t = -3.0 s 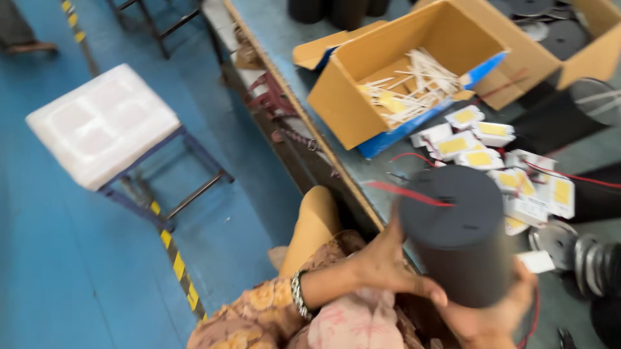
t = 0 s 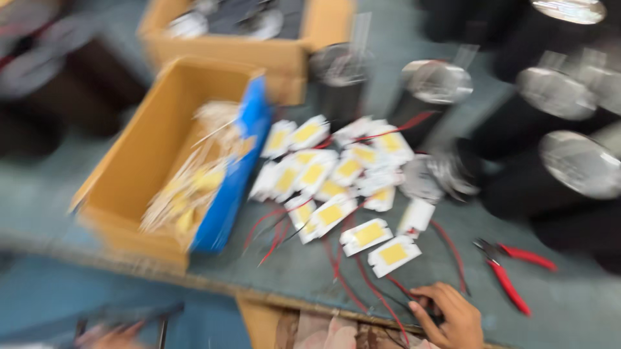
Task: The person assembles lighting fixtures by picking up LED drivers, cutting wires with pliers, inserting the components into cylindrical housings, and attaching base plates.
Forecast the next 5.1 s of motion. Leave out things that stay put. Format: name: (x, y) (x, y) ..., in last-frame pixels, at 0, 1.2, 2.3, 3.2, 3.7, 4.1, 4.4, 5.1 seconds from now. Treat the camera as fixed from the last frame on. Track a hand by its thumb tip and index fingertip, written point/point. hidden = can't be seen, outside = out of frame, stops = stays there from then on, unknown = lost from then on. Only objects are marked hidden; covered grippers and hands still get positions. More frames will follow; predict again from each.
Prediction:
white LED driver with red connector: (376, 180) (376, 180) (376, 180) (390, 199) (397, 274) (366, 244) (357, 251) (355, 253)
right hand: (414, 305)/(417, 292) (413, 272)/(415, 261) (442, 235)/(448, 225) (398, 213)/(387, 180) (411, 274)/(387, 232) (373, 276)/(359, 223) (360, 274)/(348, 232) (360, 275)/(346, 235)

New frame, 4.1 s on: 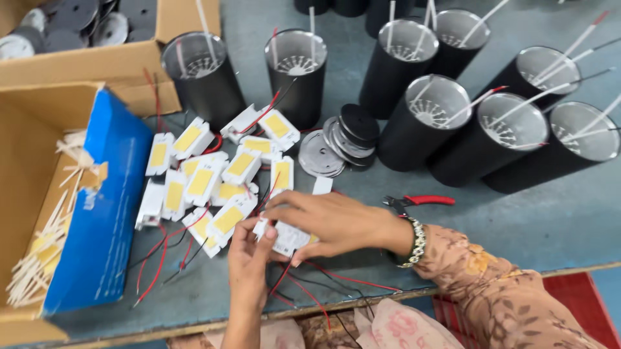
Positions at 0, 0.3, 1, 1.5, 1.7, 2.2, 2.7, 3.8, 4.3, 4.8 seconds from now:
open black cylindrical housing: (202, 80) (202, 80) (202, 80) (202, 80) (202, 80) (202, 80) (202, 80) (202, 80) (214, 77) (218, 77)
white LED driver with red connector: (284, 237) (283, 246) (280, 248) (271, 257) (282, 259) (285, 257) (291, 247) (275, 254) (276, 248) (273, 247)
left hand: (272, 230)/(269, 219) (264, 238)/(264, 226) (266, 247)/(262, 229) (248, 250)/(250, 232) (254, 252)/(256, 233) (271, 257)/(269, 235) (278, 248)/(275, 227) (280, 255)/(271, 238) (285, 249)/(276, 233) (283, 251)/(275, 230)
right hand: (297, 266)/(269, 218) (289, 268)/(267, 229) (288, 269)/(264, 234) (297, 290)/(260, 235) (303, 297)/(252, 232) (310, 286)/(255, 234) (316, 272)/(264, 226) (264, 142)/(257, 128) (200, 88)/(213, 52) (250, 86)/(282, 63)

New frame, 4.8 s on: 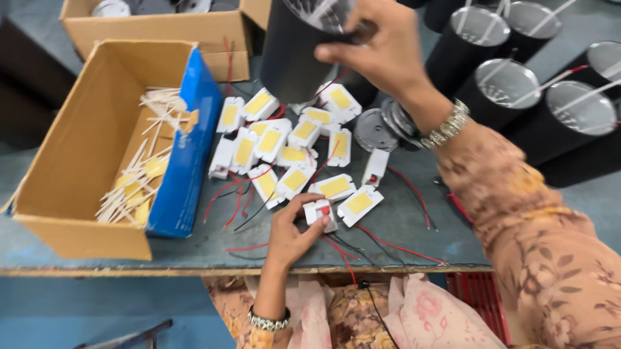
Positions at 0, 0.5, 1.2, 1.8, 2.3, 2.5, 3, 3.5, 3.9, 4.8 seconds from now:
open black cylindrical housing: (303, 44) (479, 202) (380, 143) (420, 156) stops
white LED driver with red connector: (320, 214) (322, 240) (322, 195) (331, 194) (350, 200) (356, 196) (374, 193) stops
white LED driver with yellow pad: (333, 187) (333, 187) (283, 166) (287, 161) stops
white LED driver with yellow pad: (359, 204) (359, 204) (309, 165) (314, 162) stops
white LED driver module: (376, 167) (376, 167) (335, 139) (341, 135) stops
left hand: (327, 220)/(321, 201) (322, 229)/(328, 231) (319, 187)/(320, 186) (312, 186)/(320, 174) (345, 201)/(342, 179) (351, 200)/(349, 177) (377, 198)/(374, 178) (380, 202)/(376, 181) (381, 204)/(378, 183) (384, 205)/(380, 186)
right hand: (326, 57)/(358, 38) (498, 240)/(522, 223) (387, 173)/(409, 156) (451, 182)/(462, 154) (418, 168)/(420, 163) (405, 180)/(407, 170) (400, 191)/(403, 181) (399, 195)/(403, 186) (400, 197)/(402, 188) (401, 202)/(402, 190)

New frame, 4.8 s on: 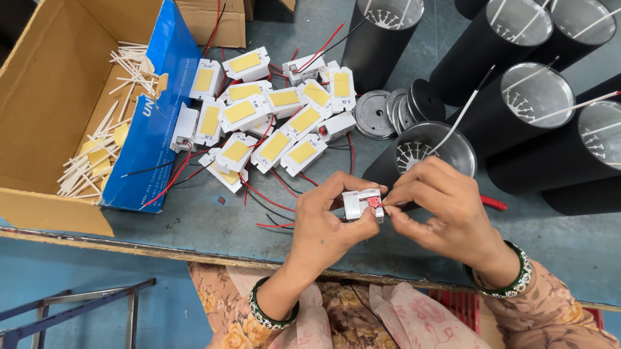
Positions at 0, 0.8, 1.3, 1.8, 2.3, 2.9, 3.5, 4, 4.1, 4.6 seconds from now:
open black cylindrical housing: (422, 161) (422, 161) (422, 161) (422, 161) (422, 161) (423, 165) (395, 203) stops
white LED driver with red connector: (363, 205) (363, 200) (354, 210) (349, 204) (304, 211) stops
red-handled cutting pliers: (490, 203) (490, 203) (490, 203) (490, 203) (463, 212) (527, 235) outside (492, 193) (485, 187) (483, 177)
left hand: (371, 210)/(370, 189) (371, 208)/(367, 186) (348, 195)/(352, 181) (352, 212)/(346, 176) (360, 145)/(360, 118) (436, 204)/(458, 121) (391, 231)/(388, 120) (426, 160)/(427, 141) (432, 164)/(435, 147) (431, 170)/(429, 160)
right hand: (391, 210)/(393, 199) (386, 207)/(387, 197) (546, 150)/(533, 128) (476, 119)/(490, 81) (438, 236)/(473, 192) (501, 251)/(505, 207) outside (450, 209)/(464, 161) (445, 204)/(461, 159) (427, 192)/(463, 175)

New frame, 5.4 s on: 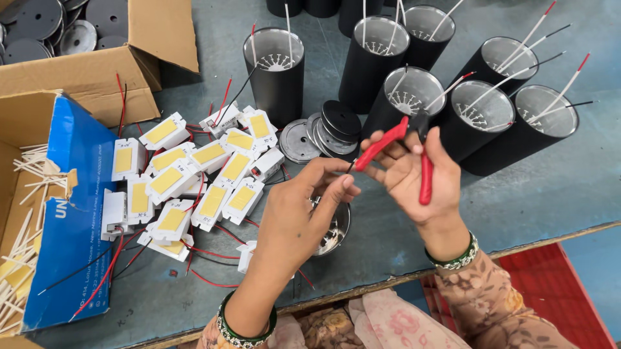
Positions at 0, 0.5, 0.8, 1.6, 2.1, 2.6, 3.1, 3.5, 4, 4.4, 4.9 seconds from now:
red-handled cutting pliers: (408, 147) (367, 197) (394, 186) (382, 179) (384, 181) (386, 181) (386, 181) (388, 180) (389, 179) (386, 180) (385, 180)
left hand: (348, 179)/(347, 169) (346, 174)/(344, 166) (346, 171)/(348, 167) (352, 178)/(354, 167) (355, 181)/(355, 169) (356, 182)/(357, 169) (357, 181)/(358, 171) (357, 181)/(358, 171) (363, 184)/(346, 172) (357, 182)/(351, 172) (357, 181)/(354, 172)
right hand: (436, 128)/(412, 144) (364, 208)/(354, 180) (379, 193)/(374, 172) (376, 188)/(373, 164) (379, 189)/(377, 166) (381, 188)/(379, 168) (387, 187)/(380, 166) (389, 188)/(382, 165) (388, 187)/(382, 167) (387, 189)/(378, 167) (388, 191)/(375, 166)

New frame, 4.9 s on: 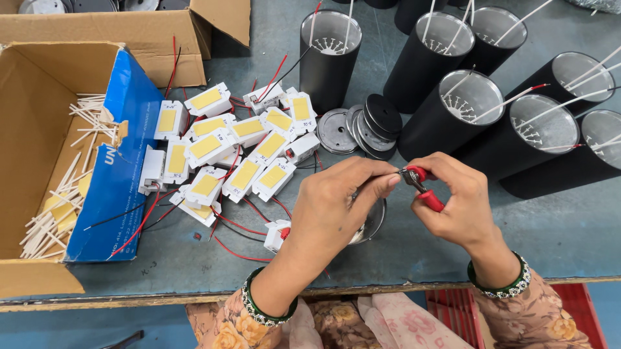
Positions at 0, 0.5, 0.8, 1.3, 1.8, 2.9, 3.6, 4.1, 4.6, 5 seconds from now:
red-handled cutting pliers: (420, 184) (420, 185) (418, 193) (492, 201) (425, 196) (432, 197) (426, 204) (500, 214) (423, 189) (434, 189)
left hand: (395, 179)/(393, 170) (397, 180)/(391, 176) (395, 179)/(393, 183) (381, 175)/(386, 181) (405, 175)/(407, 175) (410, 182)/(411, 182) (410, 180)/(402, 181) (379, 154)/(386, 162) (397, 163)/(407, 152) (407, 175)/(405, 168)
right hand: (419, 196)/(411, 168) (415, 197)/(413, 176) (420, 227)/(404, 206) (468, 226)/(468, 193) (414, 216)/(404, 171) (431, 216)/(415, 187) (427, 236)/(409, 207) (488, 215)/(482, 178) (407, 218)/(400, 180) (423, 211)/(415, 171)

